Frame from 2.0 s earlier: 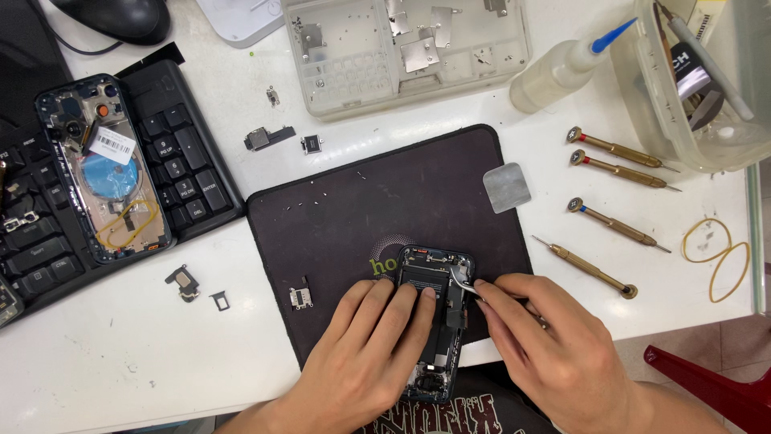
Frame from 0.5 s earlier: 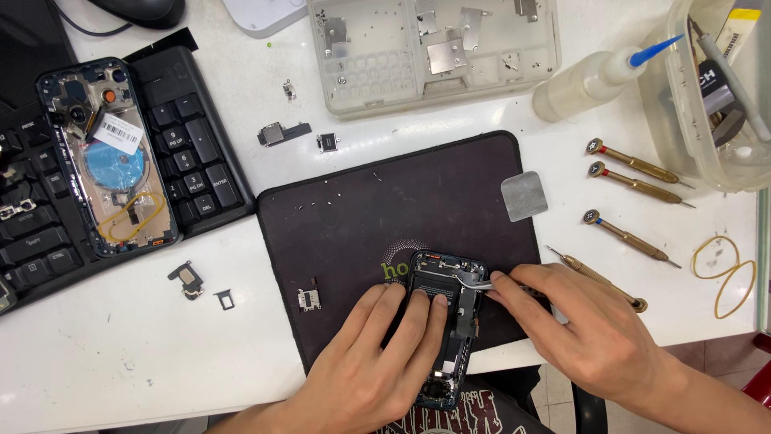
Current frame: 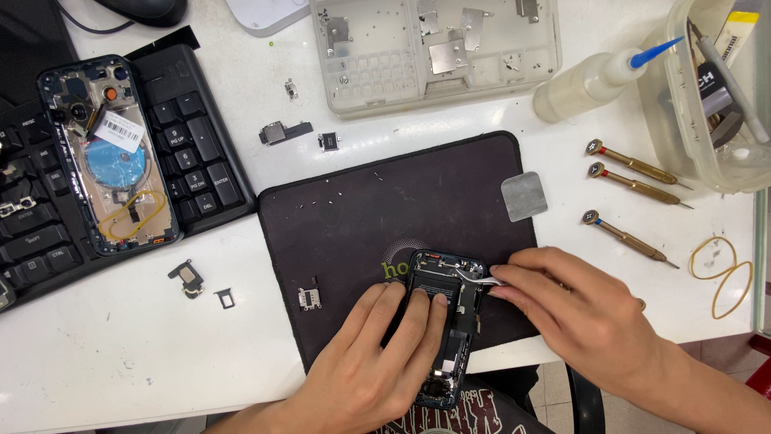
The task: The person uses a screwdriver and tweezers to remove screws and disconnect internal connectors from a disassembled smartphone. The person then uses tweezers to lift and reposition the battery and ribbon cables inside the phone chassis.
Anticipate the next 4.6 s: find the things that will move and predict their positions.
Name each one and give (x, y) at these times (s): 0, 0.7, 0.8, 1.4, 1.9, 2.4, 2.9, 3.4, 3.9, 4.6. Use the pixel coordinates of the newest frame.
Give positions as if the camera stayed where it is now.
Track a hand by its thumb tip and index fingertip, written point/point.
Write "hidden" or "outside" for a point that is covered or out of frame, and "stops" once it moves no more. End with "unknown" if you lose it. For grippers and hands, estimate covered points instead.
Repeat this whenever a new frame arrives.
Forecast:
curved metal tweezers: (508, 286) (515, 303) (513, 304) (517, 302) (516, 299) (516, 298) (547, 321) (511, 300) (511, 296) (520, 287)
right hand: (500, 297)/(500, 270) (501, 306)/(506, 281) (498, 305)/(503, 280) (499, 307)/(503, 280) (506, 307)/(506, 277) (504, 307)/(503, 275) (539, 333)/(535, 299) (484, 302)/(476, 269) (489, 302)/(476, 271) (502, 281)/(497, 245)

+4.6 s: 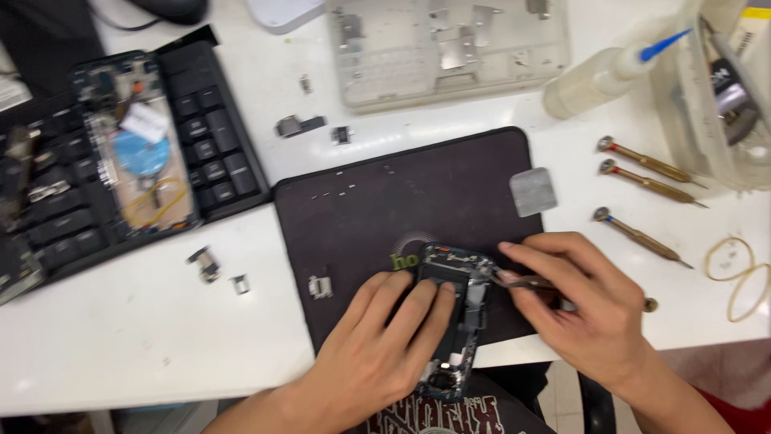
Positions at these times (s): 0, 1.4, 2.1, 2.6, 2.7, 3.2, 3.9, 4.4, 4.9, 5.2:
opened smartphone chassis with black battery: (448, 319) (448, 289) (444, 311) (438, 319) (436, 321) (440, 323) (440, 322) (442, 319) stops
curved metal tweezers: (532, 283) (532, 228) (550, 265) (543, 269) (541, 274) (533, 270) (532, 274) (531, 279) (533, 282) (555, 303)
left hand: (426, 330)/(444, 286) (110, 313)/(83, 284) (473, 325)/(474, 261) (473, 314)/(484, 264) (474, 315)/(481, 265) (471, 316)/(478, 269) (466, 313)/(476, 269) (443, 300)/(463, 259) (437, 308)/(459, 262) (449, 314)/(451, 272)
right hand: (514, 277)/(510, 241) (510, 225)/(514, 209) (534, 264)/(541, 238) (532, 270)/(536, 242) (526, 278)/(529, 251) (522, 276)/(516, 252) (518, 280)/(514, 255) (521, 288)/(520, 258) (524, 289)/(523, 261) (526, 309)/(534, 263)

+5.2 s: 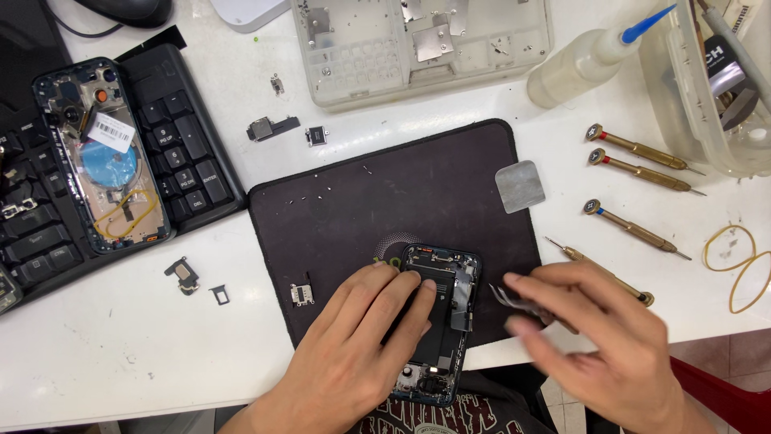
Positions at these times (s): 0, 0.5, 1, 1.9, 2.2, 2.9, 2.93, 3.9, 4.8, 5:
opened smartphone chassis with black battery: (434, 323) (437, 327) (440, 330) (436, 295) (426, 248) (439, 248) (439, 248) (446, 253) stops
curved metal tweezers: (537, 312) (506, 352) (516, 342) (588, 296) (591, 302) (527, 319) (517, 330) (505, 355) stops
left hand: (426, 329)/(425, 285) (410, 334)/(424, 290) (407, 339)/(421, 294) (410, 358)/(505, 298) (433, 324)/(532, 299) (430, 365)/(425, 328) (429, 366)/(425, 328) (431, 373)/(427, 328) stops
right hand: (509, 318)/(515, 270) (467, 336)/(475, 305) (468, 333)/(477, 302) (568, 288)/(577, 263) (568, 291)/(579, 267) (517, 321)/(513, 305) (511, 325)/(505, 311) (496, 353)/(489, 335) stops

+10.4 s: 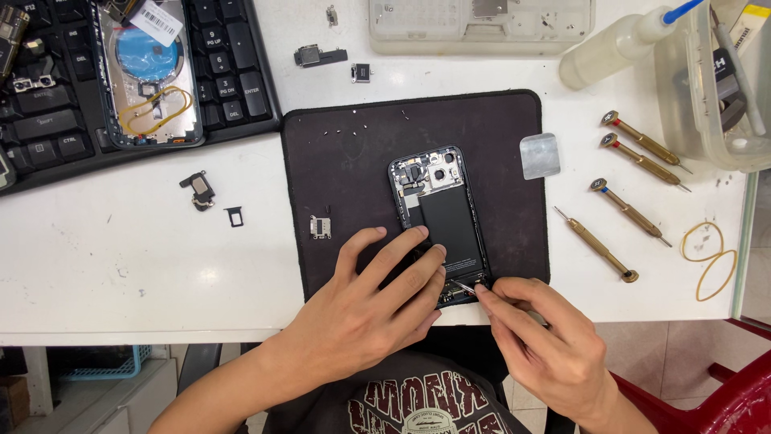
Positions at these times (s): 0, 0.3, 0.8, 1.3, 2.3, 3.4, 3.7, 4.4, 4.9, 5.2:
curved metal tweezers: (502, 301) (508, 302) (568, 260) (574, 266) stops
right hand: (492, 306)/(485, 284) (501, 309)/(496, 286) (555, 258)/(557, 239) (466, 290)/(467, 279) stops

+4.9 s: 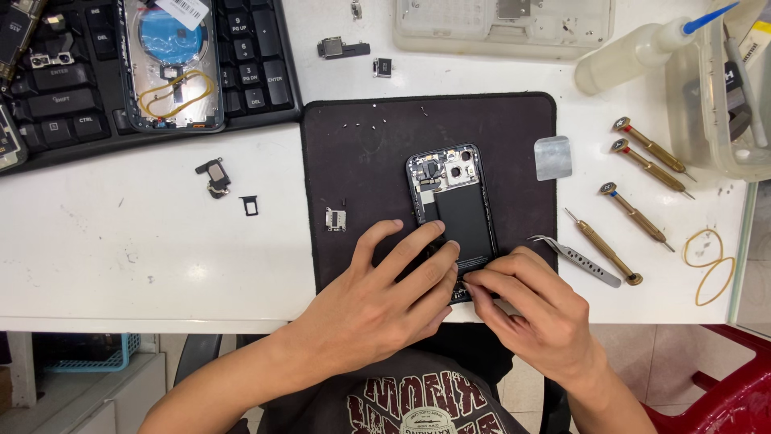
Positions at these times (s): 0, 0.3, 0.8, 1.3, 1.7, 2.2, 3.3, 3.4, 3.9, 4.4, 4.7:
right hand: (472, 283)/(474, 270) (469, 286)/(473, 271) (476, 282)/(482, 268) (481, 303)/(477, 282) (488, 311)/(482, 302) (484, 306)/(482, 292) (478, 279)/(480, 268) (476, 283)/(477, 270) (478, 287)/(477, 272) (484, 283)/(484, 272) (484, 281)/(481, 267)

